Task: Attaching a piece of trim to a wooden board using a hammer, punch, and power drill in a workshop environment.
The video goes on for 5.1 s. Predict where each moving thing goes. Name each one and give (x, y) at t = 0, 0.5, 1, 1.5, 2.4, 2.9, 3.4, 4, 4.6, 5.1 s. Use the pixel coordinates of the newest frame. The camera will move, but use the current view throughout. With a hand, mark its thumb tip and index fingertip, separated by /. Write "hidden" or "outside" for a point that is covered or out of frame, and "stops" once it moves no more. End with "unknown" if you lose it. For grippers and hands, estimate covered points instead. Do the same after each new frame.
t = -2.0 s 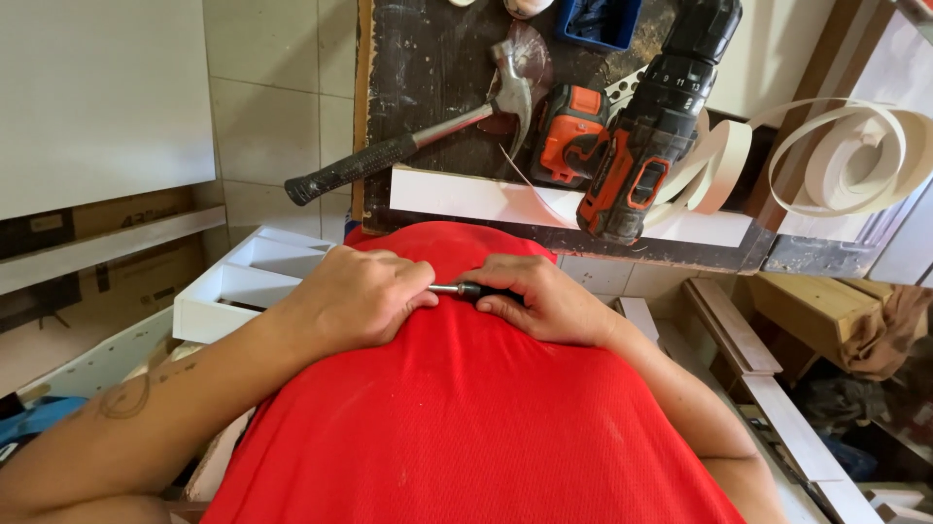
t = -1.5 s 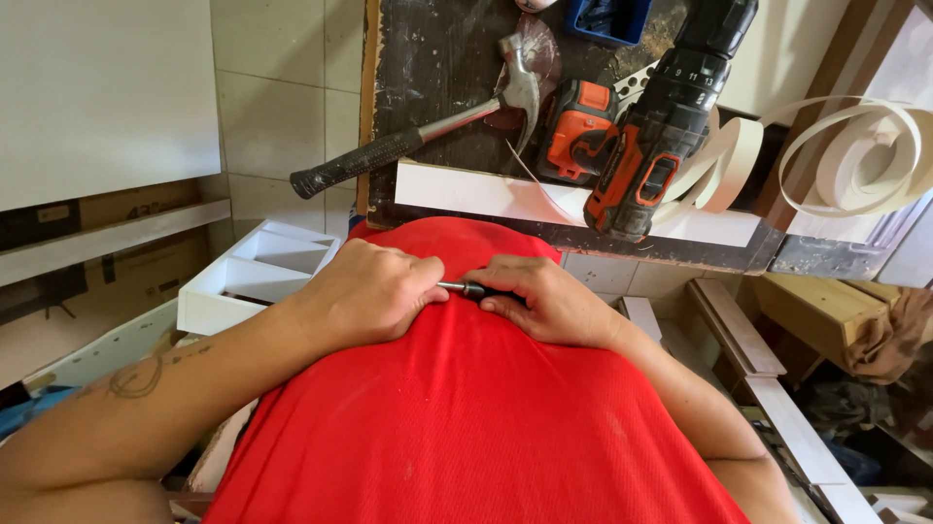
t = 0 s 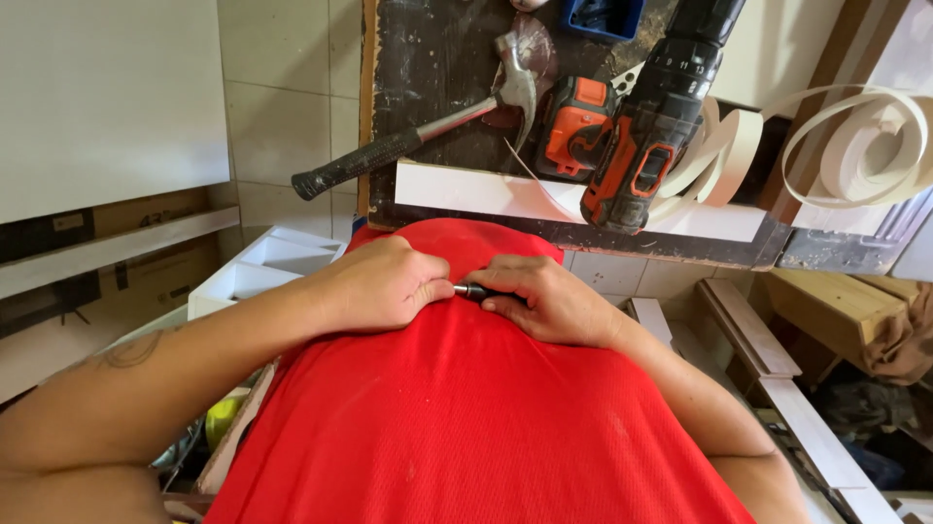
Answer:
black hollow hole punch: (493, 295) (494, 286) (493, 288) (495, 289) (509, 261) (490, 243) (465, 228) (475, 238) (461, 237) (416, 260)
small orange-handled screwdriver: (453, 288) (440, 278) (445, 280) (450, 283) (451, 246) (432, 228) (433, 206) (424, 173) (401, 183) (352, 218)
left hand: (456, 285)/(437, 296) (442, 282)/(429, 279) (451, 285)/(425, 288) (452, 289)/(431, 288) (481, 266)/(473, 248) (453, 235)/(447, 229) (453, 210)/(432, 210) (450, 181)/(429, 200) (425, 191)/(407, 213) (372, 224)/(360, 248)
right hand: (480, 301)/(458, 281) (479, 297)/(456, 276) (476, 295)/(454, 271) (480, 295)/(458, 274) (494, 258)/(484, 255) (468, 242)/(465, 235) (454, 215)/(450, 220) (458, 215)/(457, 211) (468, 140)/(465, 149) outside

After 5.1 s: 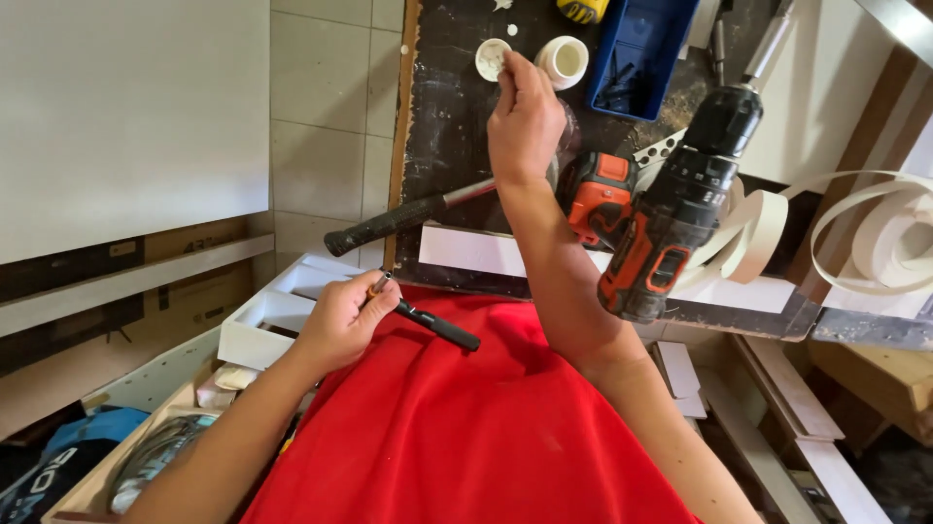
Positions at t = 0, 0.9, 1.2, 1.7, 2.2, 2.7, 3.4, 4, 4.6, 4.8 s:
black hollow hole punch: (437, 326) (449, 334) (437, 315) (421, 320) (409, 297) (484, 364) (484, 378) (488, 362) (487, 359) (491, 353)
small orange-handled screwdriver: (379, 284) (399, 266) (381, 258) (363, 268) (350, 253) (413, 373) (446, 376) (425, 344) (444, 348) (449, 348)
left hand: (397, 291)/(386, 311) (419, 272)/(420, 286) (401, 268)/(405, 284) (382, 274)/(389, 286) (375, 256)/(389, 256) (415, 381)/(400, 375) (448, 380)/(427, 379) (441, 365)/(439, 349) (460, 362)/(436, 349) (463, 368)/(442, 348)
right hand: (507, 72)/(506, 54) (424, 308)/(432, 304) (462, 255)/(463, 265) (512, 75)/(508, 63) (399, 309)/(400, 260) (475, 374)/(453, 368) (464, 396)/(450, 364) (469, 375)/(467, 353) (475, 364)/(462, 351) (482, 359)/(469, 347)

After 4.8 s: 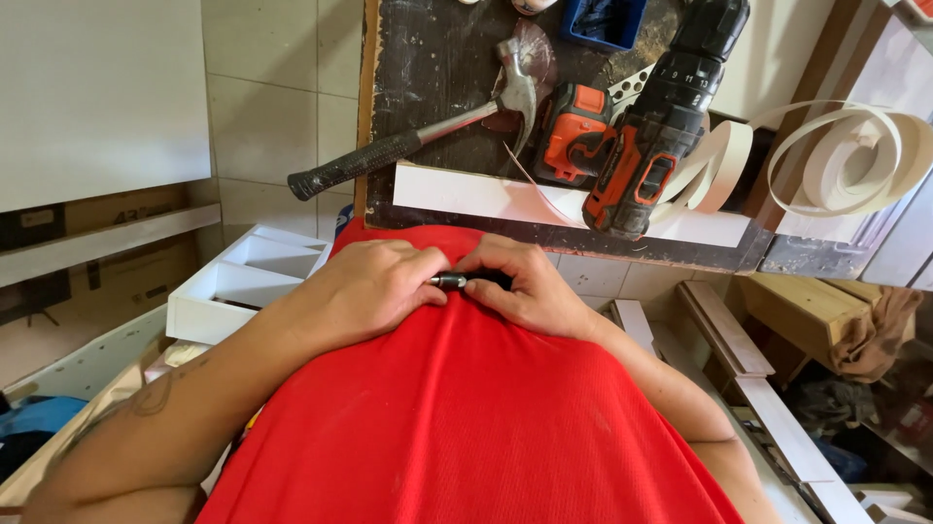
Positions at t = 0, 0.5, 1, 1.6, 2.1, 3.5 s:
black hollow hole punch: (477, 279) (479, 275) (483, 255) (388, 198) (372, 222) (337, 238)
small orange-handled screwdriver: (433, 279) (415, 269) (435, 223) (320, 210) (314, 230) (281, 246)
tiny white trim disc: (462, 281) (463, 273) hidden hidden (495, 31) hidden
left hand: (448, 297)/(424, 281) (429, 276)/(403, 274) (467, 226)/(447, 247) (340, 207)/(320, 235) (333, 232)/(319, 252) (302, 245)/(289, 266)
right hand: (468, 286)/(454, 275) (465, 281)/(451, 270) (458, 218)/(447, 243) (485, 35)/(465, 31) (507, 29)/(506, 8) (345, 252)/(339, 214)

